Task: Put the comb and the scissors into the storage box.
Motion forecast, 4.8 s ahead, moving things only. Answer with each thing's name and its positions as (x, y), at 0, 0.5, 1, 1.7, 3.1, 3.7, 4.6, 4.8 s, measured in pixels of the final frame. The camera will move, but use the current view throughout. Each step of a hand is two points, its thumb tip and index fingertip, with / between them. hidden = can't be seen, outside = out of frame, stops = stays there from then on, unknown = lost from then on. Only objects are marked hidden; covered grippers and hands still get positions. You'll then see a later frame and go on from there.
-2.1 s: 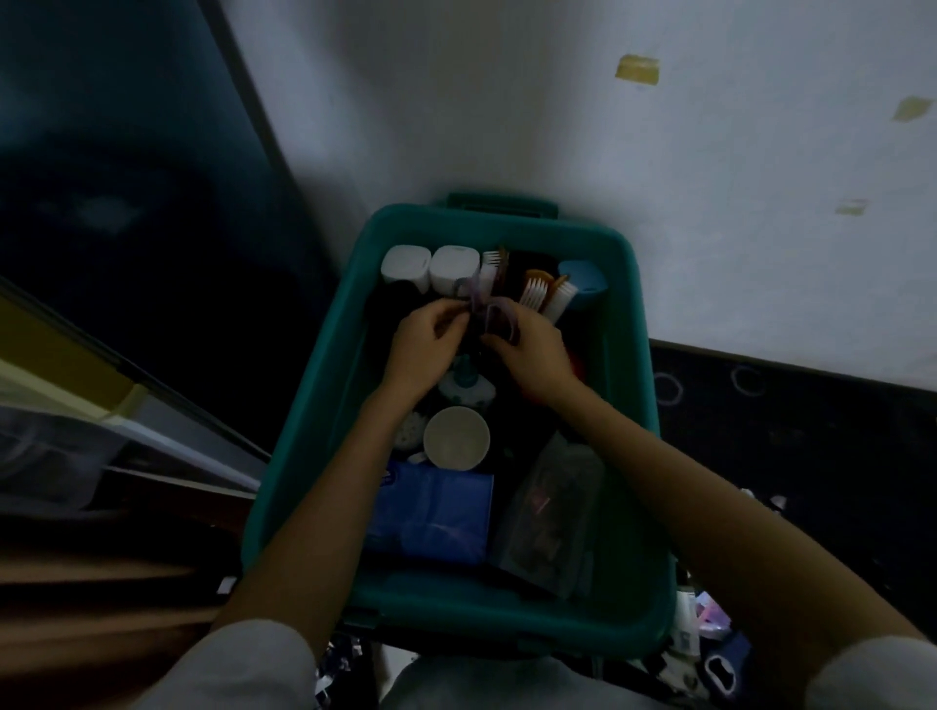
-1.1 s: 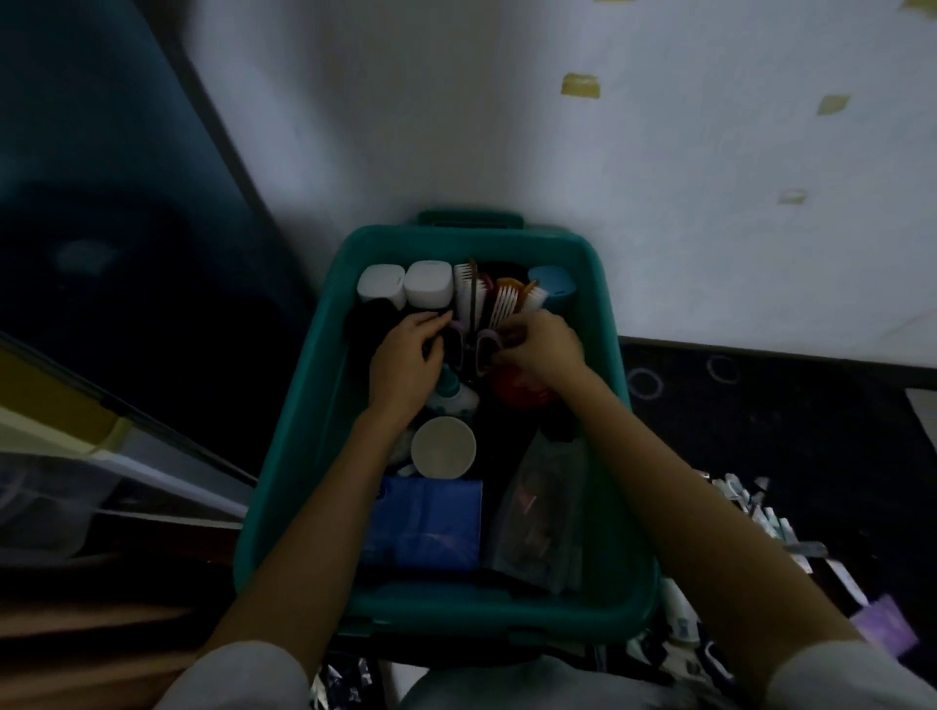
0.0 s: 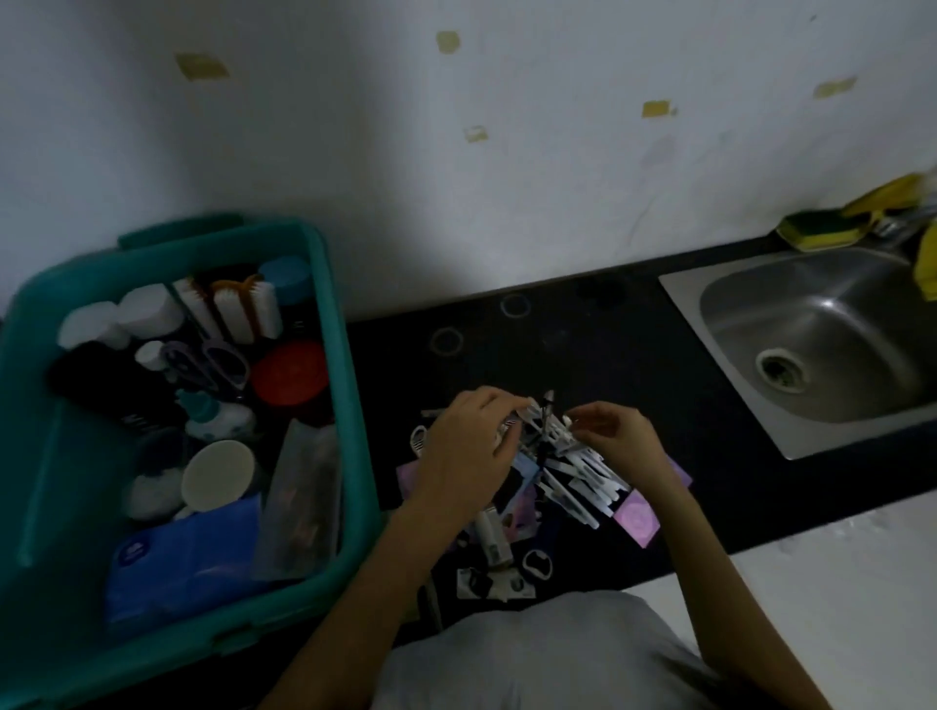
gray-handled scissors: hidden hidden hidden (500, 465) (512, 477) (416, 602) (401, 558) (415, 540)
purple illustrated card: hidden (431, 495) (431, 495) (431, 495) (431, 495) (431, 495) (445, 462) (461, 449)
pink patterned card: hidden hidden hidden hidden (440, 510) (440, 510) (445, 462) (450, 456)
left hand: (514, 419)/(525, 398) (538, 498)/(553, 487) (536, 455)/(537, 445) (471, 467)/(491, 474) (516, 479)/(508, 519) (422, 620)/(425, 655) (438, 544)/(446, 534) (454, 506)/(469, 512)
right hand: (574, 437)/(567, 421) (601, 454)/(596, 431) (592, 422)/(587, 413) (565, 440)/(571, 427) (508, 415)/(501, 415) (465, 555)/(445, 533) (474, 506)/(464, 510) (470, 487)/(455, 491)

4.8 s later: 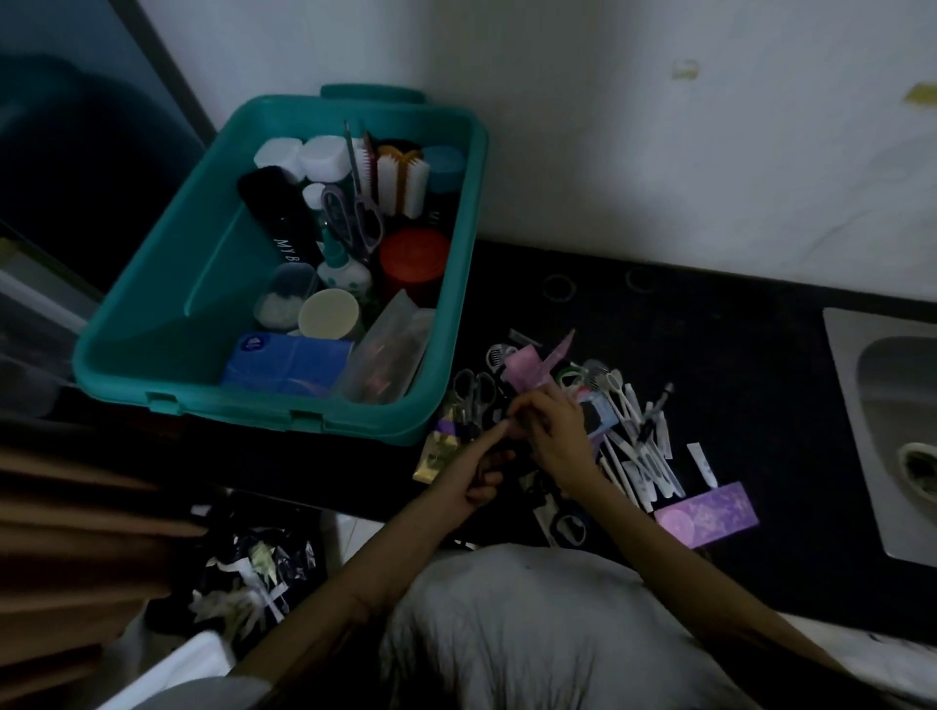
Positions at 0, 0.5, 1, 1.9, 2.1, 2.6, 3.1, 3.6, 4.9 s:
gray-handled scissors: (473, 400) (496, 397) (503, 330) (521, 326) (521, 326) (521, 326) (521, 326) (537, 308) (612, 416)
white-handled scissors: (501, 359) (501, 359) (501, 359) (501, 359) (501, 359) (501, 359) (498, 369) (538, 352) (572, 414)
black scissors: hidden hidden hidden hidden hidden hidden hidden (525, 399) (577, 464)
purple illustrated card: (539, 363) (534, 397) (598, 423) stops
left hand: (505, 425)/(517, 437) (493, 441)/(485, 445) (487, 447)/(485, 445) (493, 471)/(477, 474) (506, 449)/(490, 472) (503, 421)/(508, 437) (483, 422)/(492, 448) (542, 373)/(551, 387) (622, 453)/(612, 461)
right hand: (526, 418)/(511, 414) (556, 374)/(544, 368) (496, 379)/(489, 345) (545, 366)/(557, 357) (545, 367)/(553, 366) (541, 361)/(551, 358) (519, 382)/(523, 380) (561, 359)/(561, 370) (569, 353)/(555, 351)

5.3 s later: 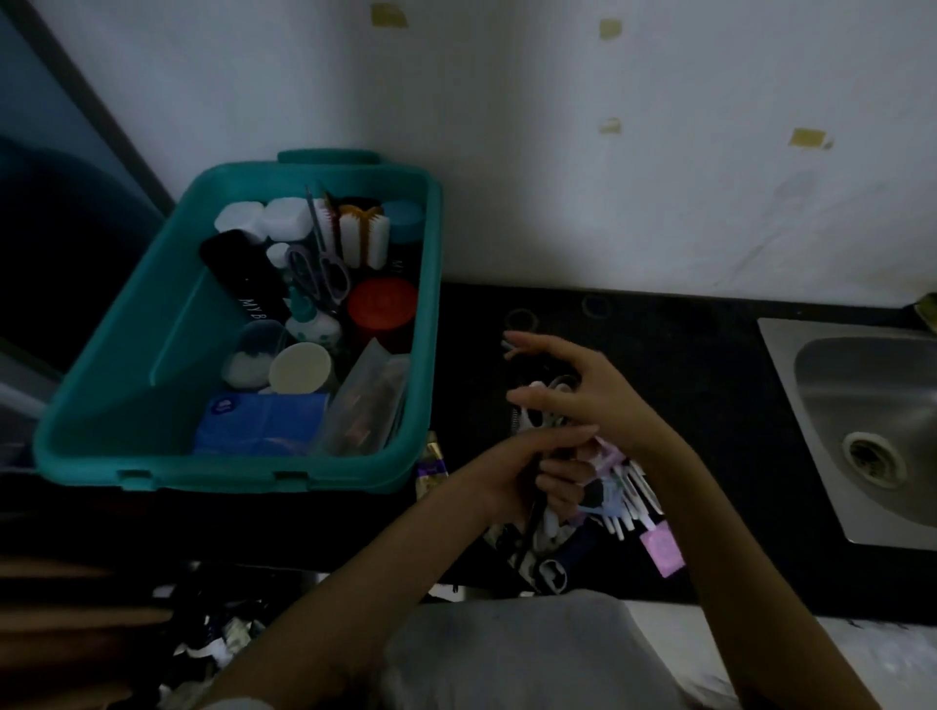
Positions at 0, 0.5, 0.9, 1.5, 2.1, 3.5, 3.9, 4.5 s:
gray-handled scissors: (558, 401) (315, 290) (251, 319) (248, 415) (246, 436) (259, 444) (248, 449) (248, 449)
white-handled scissors: (529, 413) (335, 293) (259, 312) (271, 433) (264, 456) (271, 453) stops
black scissors: (534, 509) (310, 370) (270, 278) (257, 416) (242, 430) (258, 428) stops
left hand: (607, 438)/(580, 456) (379, 307)/(394, 329) (275, 360)/(263, 361) (237, 440)/(268, 423) (235, 438)/(250, 413) (213, 457)/(236, 436) unknown
right hand: (513, 395)/(507, 330) (335, 240)/(327, 228) (266, 264)/(285, 267) (268, 440)/(283, 422) (274, 431)/(286, 409) (253, 444)/(268, 429) (275, 448)/(267, 418) (283, 408)/(292, 391)

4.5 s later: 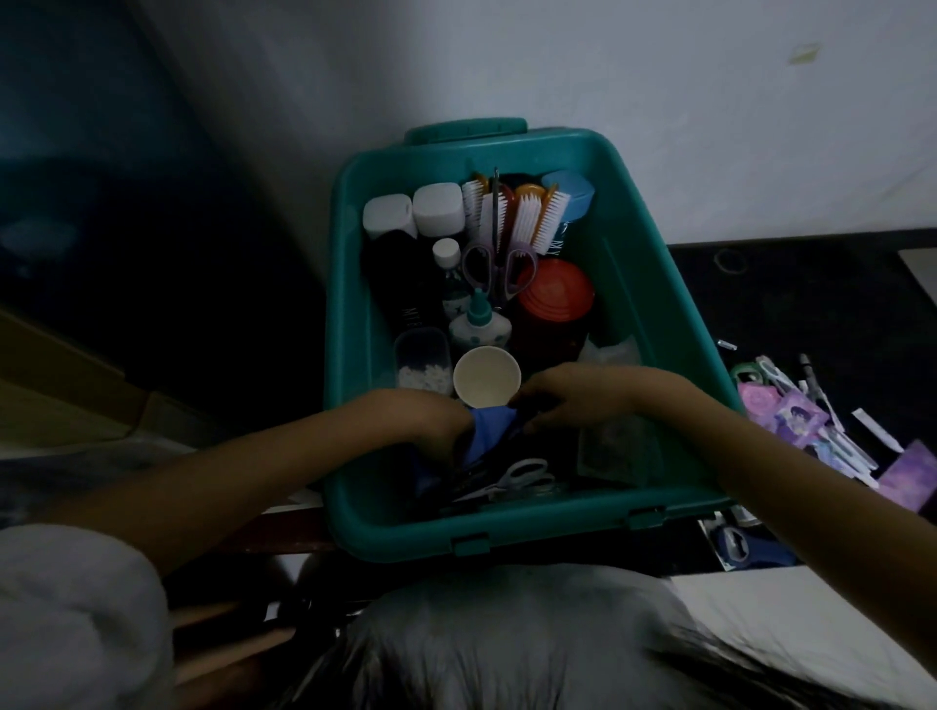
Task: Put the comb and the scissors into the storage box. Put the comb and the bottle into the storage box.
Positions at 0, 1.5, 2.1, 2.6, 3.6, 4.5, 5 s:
black scissors: (495, 457) hidden (529, 447) stops
purple patterned card: (908, 477) (908, 477) (908, 477) (908, 477) (908, 477) (911, 489) (928, 448)
purple illustrated card: (796, 419) (796, 419) (796, 419) (796, 419) (796, 419) (796, 419) (826, 390)
small bottle with pale label: (744, 496) (744, 496) (744, 496) (744, 494) (726, 453) (754, 446) (754, 446)
left hand: (453, 476)/(447, 460) (711, 374)/(709, 345) (811, 494)/(827, 467) (736, 556)/(706, 527) (730, 486)/(691, 449) outside/(910, 452) (843, 433)/(816, 369)
right hand: (521, 428)/(504, 406) (765, 374)/(751, 352) (842, 499)/(830, 480) (761, 538)/(738, 463) (827, 448)/(813, 415) (913, 491)/(926, 468) (924, 405)/(922, 403)

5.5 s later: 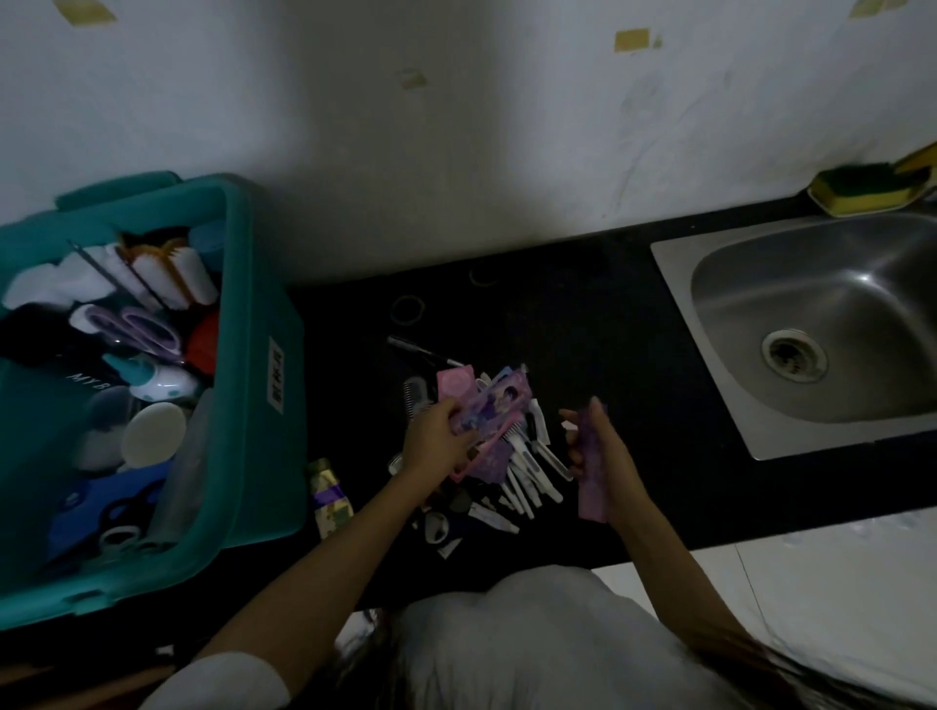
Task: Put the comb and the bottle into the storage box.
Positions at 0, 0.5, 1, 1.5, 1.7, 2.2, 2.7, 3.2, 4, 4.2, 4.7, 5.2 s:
purple patterned card: (591, 466) (549, 434) (570, 426) (560, 439) (541, 455) (551, 456) (519, 450) (370, 506) (401, 511) (404, 501) (422, 436) (468, 532)
blue illustrated card: (488, 411) (491, 415) (516, 425) (525, 435) (542, 476) (550, 484) (534, 480) (400, 532) (431, 538) (436, 528) hidden hidden
purple illustrated card: (492, 403) (520, 404) (531, 409) (541, 431) (542, 447) (553, 450) (521, 444) (377, 498) (408, 503) (411, 493) hidden hidden
pink illustrated card: (486, 447) (486, 447) (486, 447) (486, 447) (486, 447) (473, 427) (476, 458) hidden hidden hidden hidden hidden
pink patterned card: (457, 386) (457, 386) (457, 386) (457, 386) (457, 386) (457, 386) (457, 386) (455, 413) (451, 441) (458, 430) (446, 463) hidden
left hand: (481, 428)/(467, 423) (508, 436)/(494, 419) (522, 441)/(526, 431) (522, 438)/(534, 438) (536, 432)/(551, 443) (489, 434)/(473, 439) (522, 448)/(535, 440) (382, 511)/(390, 498) (421, 507)/(428, 507) (427, 498)/(434, 490) (446, 423)/(468, 432) (493, 529)/(504, 535)
right hand: (589, 402)/(554, 415) (553, 400)/(543, 400) (572, 393)/(568, 392) (550, 416)/(556, 406) (529, 422)/(525, 412) (543, 425)/(544, 418) (503, 418)/(494, 405) (449, 433)/(488, 406) (483, 450)/(487, 428) (479, 437)/(488, 431) (439, 488)/(430, 452) (446, 452)/(428, 455)

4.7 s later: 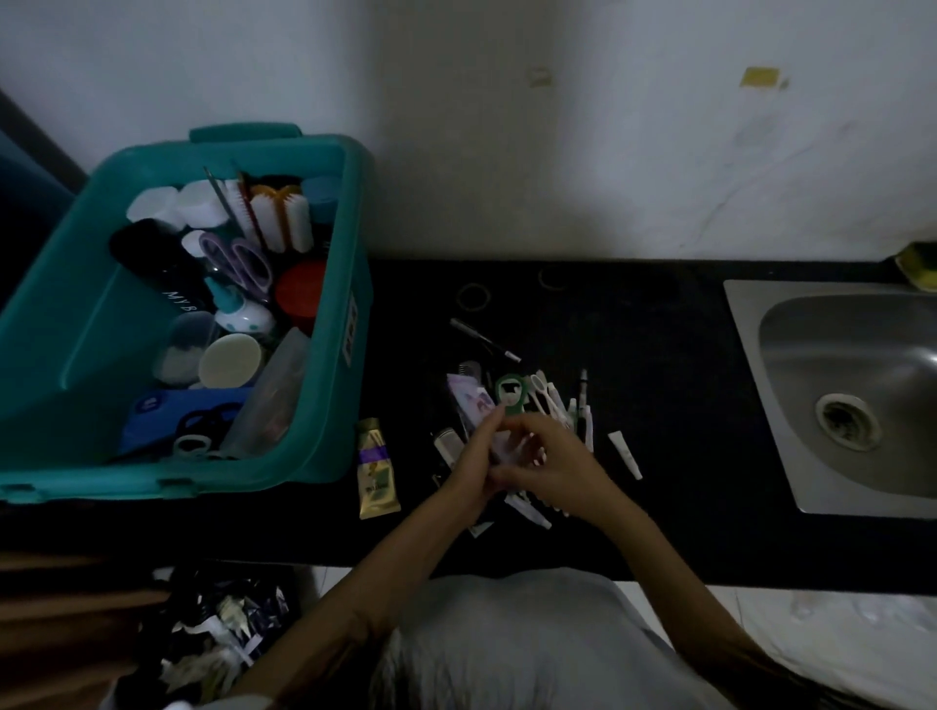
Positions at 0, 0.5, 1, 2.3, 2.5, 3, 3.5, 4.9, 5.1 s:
purple patterned card: (480, 414) (510, 514) (510, 515) (583, 405) (471, 393) (165, 333) (177, 372) (193, 414) (193, 414)
left hand: (507, 406)/(525, 420) (536, 515)/(548, 523) (549, 494)/(543, 494) (600, 461)/(590, 410) (474, 396)/(482, 394) (147, 337)/(172, 342) (169, 366)/(183, 364) (180, 391)/(192, 374) (181, 393)/(192, 372)
right hand: (494, 464)/(490, 429) (507, 431)/(485, 432) (506, 420)/(494, 421) (615, 296)/(612, 340) (497, 266)/(494, 314) (201, 264)/(164, 253) (219, 362)/(217, 352) (241, 383)/(243, 376) (238, 384)/(243, 377)

